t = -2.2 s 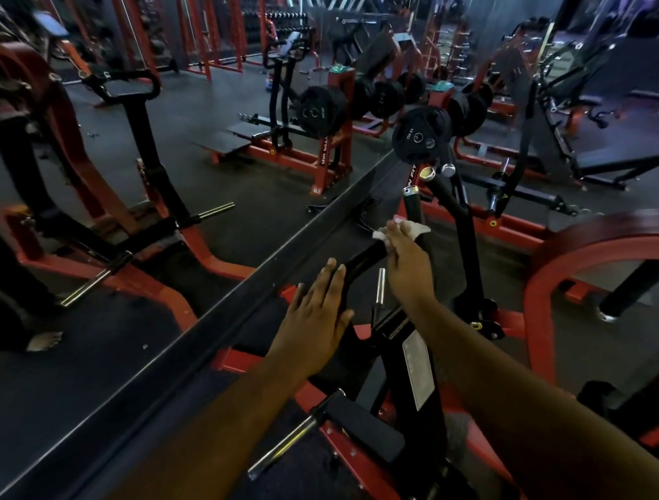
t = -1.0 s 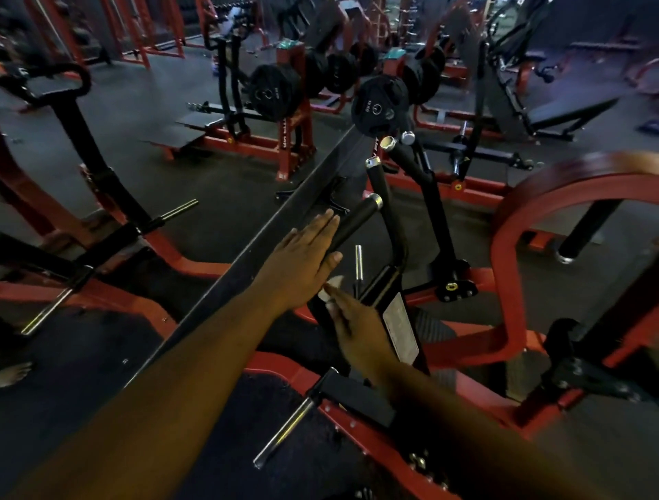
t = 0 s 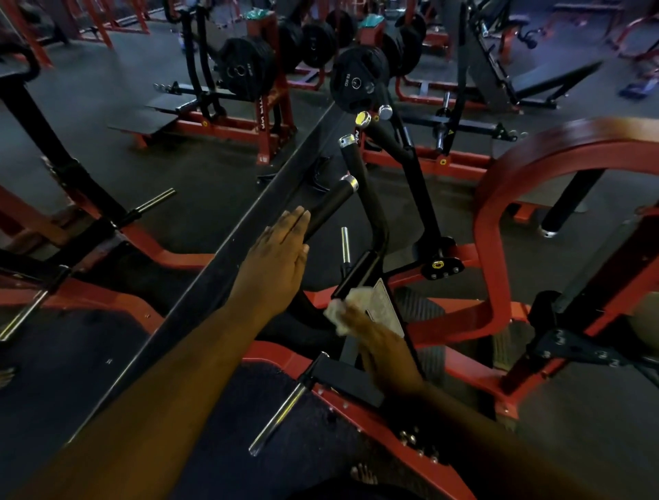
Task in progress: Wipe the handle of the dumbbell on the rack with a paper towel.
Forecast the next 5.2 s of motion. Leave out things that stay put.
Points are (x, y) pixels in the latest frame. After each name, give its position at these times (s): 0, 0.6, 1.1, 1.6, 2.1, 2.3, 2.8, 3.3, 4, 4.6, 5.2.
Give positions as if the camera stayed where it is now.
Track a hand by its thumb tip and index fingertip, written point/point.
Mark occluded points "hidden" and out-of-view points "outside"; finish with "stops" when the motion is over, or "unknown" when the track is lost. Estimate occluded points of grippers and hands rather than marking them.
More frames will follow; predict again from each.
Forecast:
white paper towel: (347, 308) (328, 299) (331, 307) (379, 207) (398, 195) (351, 150) (377, 234) (341, 190) (296, 254) (320, 298) (372, 206)
left hand: (302, 245)/(301, 211) (301, 245)/(302, 213) (301, 246)/(301, 215) (308, 231)/(310, 203) (319, 223)/(317, 190) (317, 224)/(316, 192) (315, 221)/(314, 188) (301, 243)/(293, 209) (295, 279)/(278, 236) (291, 292)/(276, 239) (347, 227)/(328, 177)
right hand: (359, 331)/(343, 301) (332, 324)/(321, 300) (328, 343)/(323, 310) (393, 214)/(380, 197) (413, 200)/(409, 183) (370, 156)/(354, 140) (399, 254)/(373, 234) (339, 219)/(323, 192) (312, 275)/(295, 255) (333, 333)/(312, 308) (384, 231)/(367, 216)

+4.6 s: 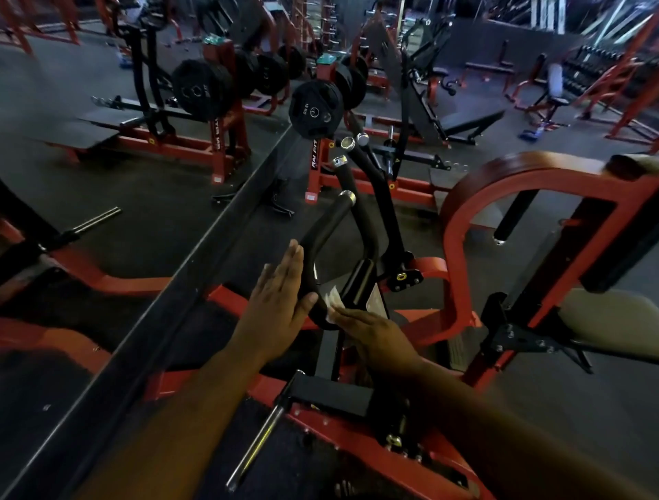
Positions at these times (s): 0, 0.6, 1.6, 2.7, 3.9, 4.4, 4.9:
white paper towel: (334, 301) (363, 219) (380, 207) (360, 235) (313, 220) (328, 259) (342, 297)
left hand: (315, 294)/(298, 246) (353, 236)/(332, 192) (368, 198)/(351, 167) (352, 201)/(330, 178) (314, 287)/(301, 246) (302, 296)/(295, 253) (335, 260)/(318, 220)
right hand: (348, 333)/(327, 311) (374, 242)/(359, 228) (384, 204)/(377, 204) (371, 199)/(345, 233) (353, 196)/(323, 217) (312, 249)/(291, 274) (359, 296)/(343, 288)

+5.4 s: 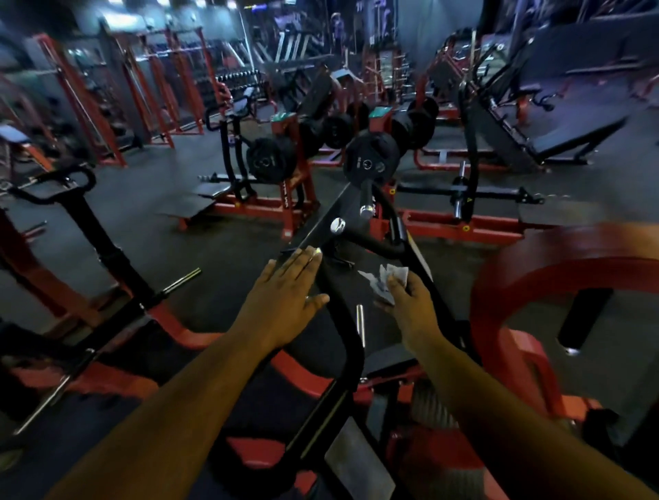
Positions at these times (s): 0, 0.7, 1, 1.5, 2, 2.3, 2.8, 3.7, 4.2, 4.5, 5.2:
white paper towel: (387, 281) (365, 236) (364, 239) (391, 243) (384, 245) (379, 248) (385, 250) (396, 253) (388, 257) (390, 243) (370, 248)
left hand: (326, 291)/(317, 248) (343, 243)/(343, 212) (342, 242)/(343, 211) (344, 244)/(344, 211) (350, 247)/(349, 220) (350, 284)/(332, 274) (348, 291)/(343, 271) (351, 293)/(348, 259) stops
right hand: (388, 274)/(385, 271) (363, 237)/(365, 234) (369, 244)/(365, 232) (391, 244)/(388, 242) (363, 257)/(383, 245) (361, 258)/(376, 236) (357, 252)/(367, 235) (392, 261)/(396, 248) (406, 243)/(386, 244) (406, 245)/(394, 240) (390, 230)/(367, 234)

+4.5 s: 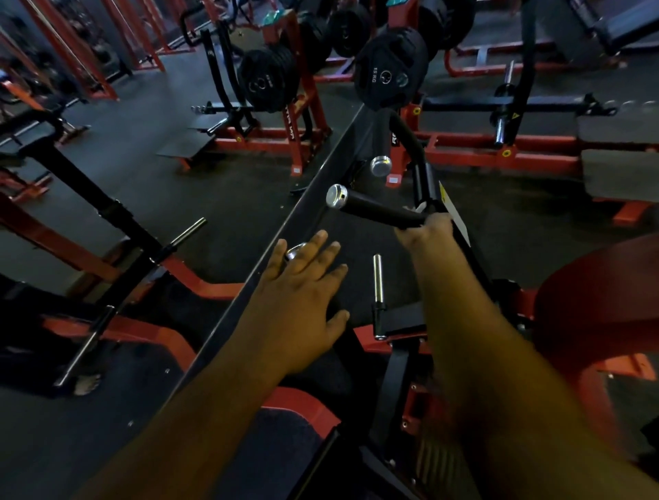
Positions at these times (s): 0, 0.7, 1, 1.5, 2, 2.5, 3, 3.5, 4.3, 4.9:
white paper towel: (417, 211) (387, 219) (375, 217) (350, 217) (392, 193) (438, 166) (370, 145) (367, 136) hidden hidden
left hand: (350, 308)/(348, 258) (351, 306)/(348, 256) (352, 307)/(349, 257) (353, 308)/(350, 261) (355, 308)/(352, 255) (394, 193)/(378, 143) (392, 193)/(372, 144) (394, 190)/(378, 138) stops
right hand: (440, 213)/(422, 209) (416, 193)/(383, 197) (403, 184)/(378, 195) (352, 192)/(335, 200) (331, 215)/(341, 183) (439, 167)/(454, 152) (394, 153)/(367, 141) (380, 146)/(367, 149) (386, 100)/(380, 119) unknown

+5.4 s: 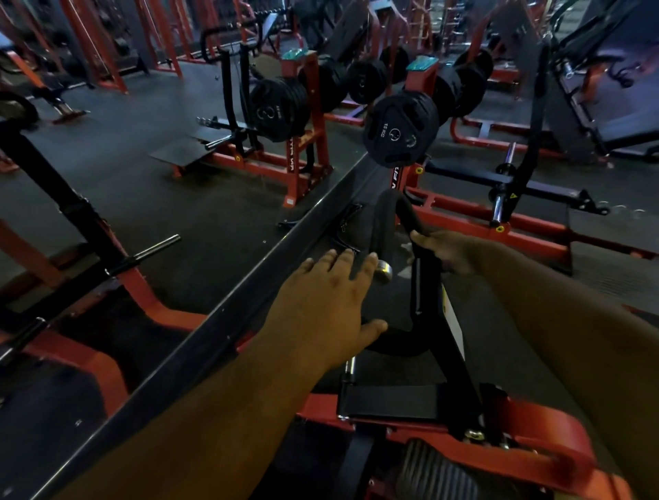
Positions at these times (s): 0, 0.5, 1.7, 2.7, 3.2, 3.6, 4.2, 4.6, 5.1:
white paper towel: (408, 268) (394, 190) (407, 264) (294, 358) (308, 285) (365, 220) (378, 217) (372, 237) (371, 239)
left hand: (391, 314)/(381, 238) (393, 315)/(379, 240) (384, 320)/(374, 248) (160, 413)/(202, 335) (227, 325)/(258, 271) (307, 256)/(331, 215) (365, 223)/(389, 184) (360, 221)/(389, 184) (355, 235)/(375, 198)
right hand: (412, 238)/(410, 254) (403, 200)/(394, 191) (419, 268)/(418, 267) (299, 386)/(295, 378) (309, 304)/(321, 278) (369, 253)/(365, 223) (369, 217)/(383, 211) (375, 260)/(394, 215) (364, 246)/(373, 209)

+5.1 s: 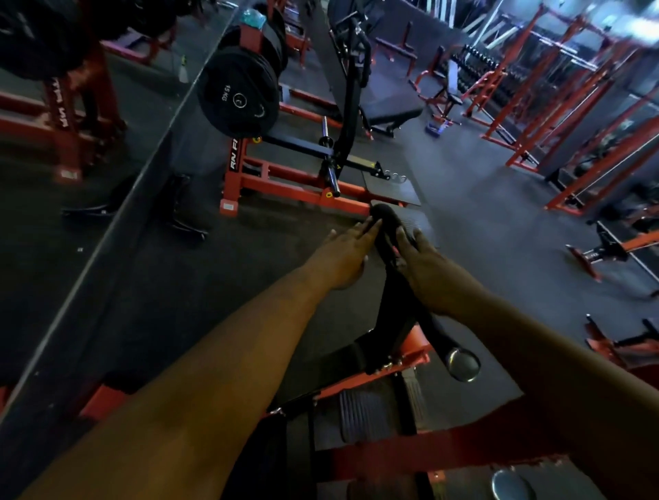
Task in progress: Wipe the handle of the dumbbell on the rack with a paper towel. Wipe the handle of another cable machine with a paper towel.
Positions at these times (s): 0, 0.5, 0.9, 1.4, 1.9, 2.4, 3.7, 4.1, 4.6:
white paper towel: (399, 262) (454, 278) (438, 264) (422, 249) (408, 236) (443, 326) (502, 355) (578, 481) outside
left hand: (363, 255)/(376, 217) (408, 257)/(406, 220) (442, 275)/(422, 227) (450, 278)/(416, 216) (449, 278)/(413, 216) (450, 278)/(413, 217) (442, 331)/(457, 290) (550, 440)/(557, 378) outside
right hand: (397, 270)/(390, 232) (448, 281)/(447, 292) (421, 282)/(415, 282) (410, 270)/(410, 265) (420, 255)/(415, 245) (454, 358)/(442, 336) (514, 363)/(499, 375) (606, 497)/(589, 491) outside

